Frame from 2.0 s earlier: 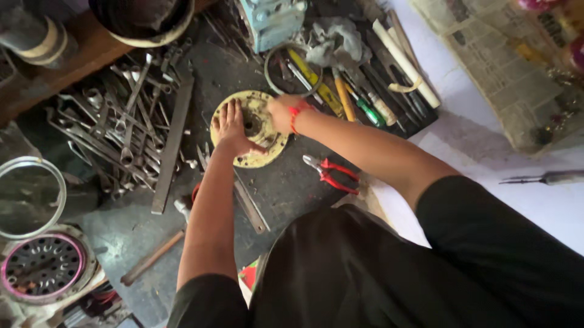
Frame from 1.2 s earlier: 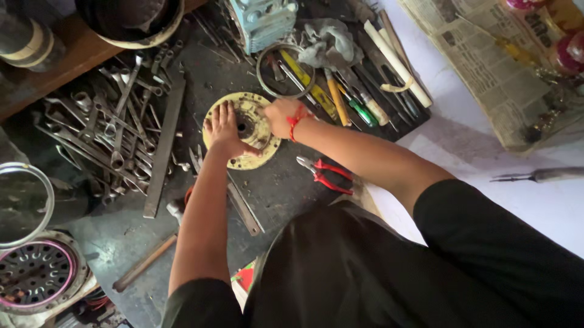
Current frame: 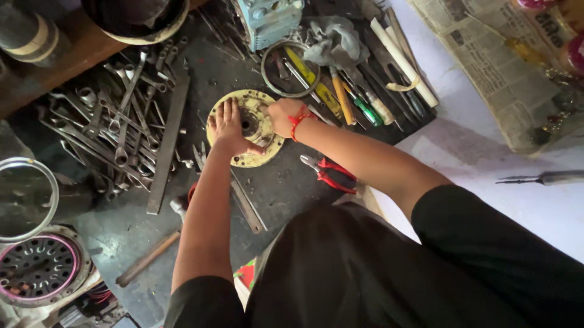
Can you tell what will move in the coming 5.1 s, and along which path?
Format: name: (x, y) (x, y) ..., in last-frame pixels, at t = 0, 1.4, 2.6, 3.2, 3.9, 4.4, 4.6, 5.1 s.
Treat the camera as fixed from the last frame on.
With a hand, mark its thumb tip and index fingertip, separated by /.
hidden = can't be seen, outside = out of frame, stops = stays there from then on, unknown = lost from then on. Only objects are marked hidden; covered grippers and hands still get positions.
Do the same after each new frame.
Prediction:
pale yellow round metal plate: (246, 128) (244, 125) (243, 138) (243, 126) (242, 116) stops
small metal scraper: hidden (274, 112) (268, 130) (271, 125) (262, 117) (256, 110) (258, 115) (256, 104)
left hand: (260, 155)/(231, 96) (258, 156)/(229, 97) (251, 166)/(223, 108) (240, 154)/(238, 95) (260, 143)/(215, 92) stops
right hand: (275, 118)/(261, 109) (281, 119)/(272, 110) (277, 136)/(264, 129) (280, 134)/(270, 124) (266, 123)/(255, 114) (263, 121)/(254, 106) (262, 122)/(252, 108) (261, 113)/(250, 100)

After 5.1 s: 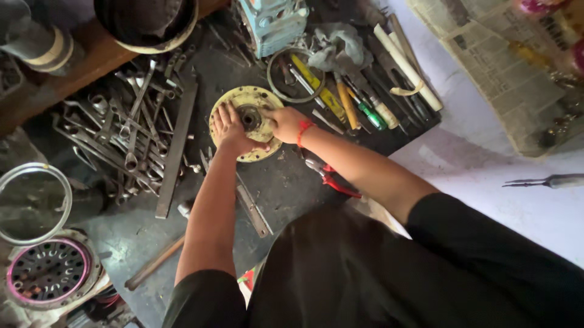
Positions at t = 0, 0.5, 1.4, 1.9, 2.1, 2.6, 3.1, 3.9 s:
right hand: (268, 120)/(258, 108) (276, 124)/(262, 113) (279, 127)/(266, 115) (272, 126)/(267, 110) (274, 126)/(267, 113) (278, 121)/(263, 110) (280, 128)/(270, 123) (272, 119)/(263, 110)

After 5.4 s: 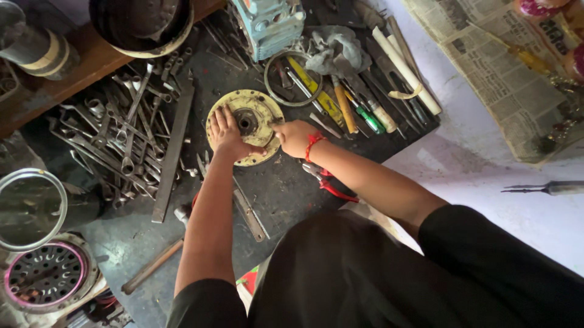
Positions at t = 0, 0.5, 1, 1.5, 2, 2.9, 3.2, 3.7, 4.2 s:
pale yellow round metal plate: (245, 127) (245, 127) (248, 128) (246, 127) (247, 127) (246, 130) (245, 130) (256, 139) (247, 132)
small metal scraper: (275, 125) (268, 115) (259, 104) (261, 110) (252, 102) (259, 103) (268, 104) (275, 127) (273, 129)
left hand: (264, 156)/(221, 105) (265, 156)/(221, 105) (266, 158)/(224, 107) (266, 158)/(226, 106) (265, 157)/(225, 105) (264, 157)/(223, 105) (265, 157)/(222, 107) (264, 167)/(258, 105) (265, 158)/(235, 102)
right hand: (278, 132)/(268, 123) (275, 128)/(266, 114) (268, 114)/(256, 105) (272, 120)/(258, 112) (263, 115)/(250, 102) (269, 113)/(255, 100) (274, 114)/(266, 102) (281, 136)/(270, 123) (277, 136)/(268, 123)

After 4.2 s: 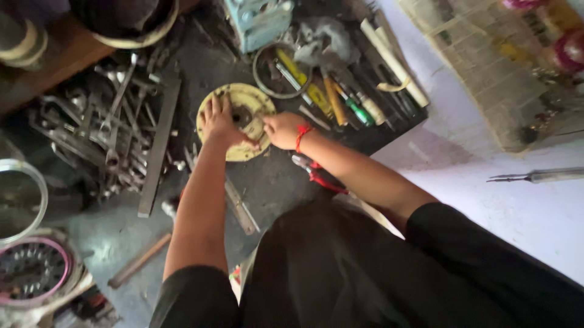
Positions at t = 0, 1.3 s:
small metal scraper: (263, 118) (252, 109)
right hand: (266, 125)/(257, 113) (257, 120)/(248, 103)

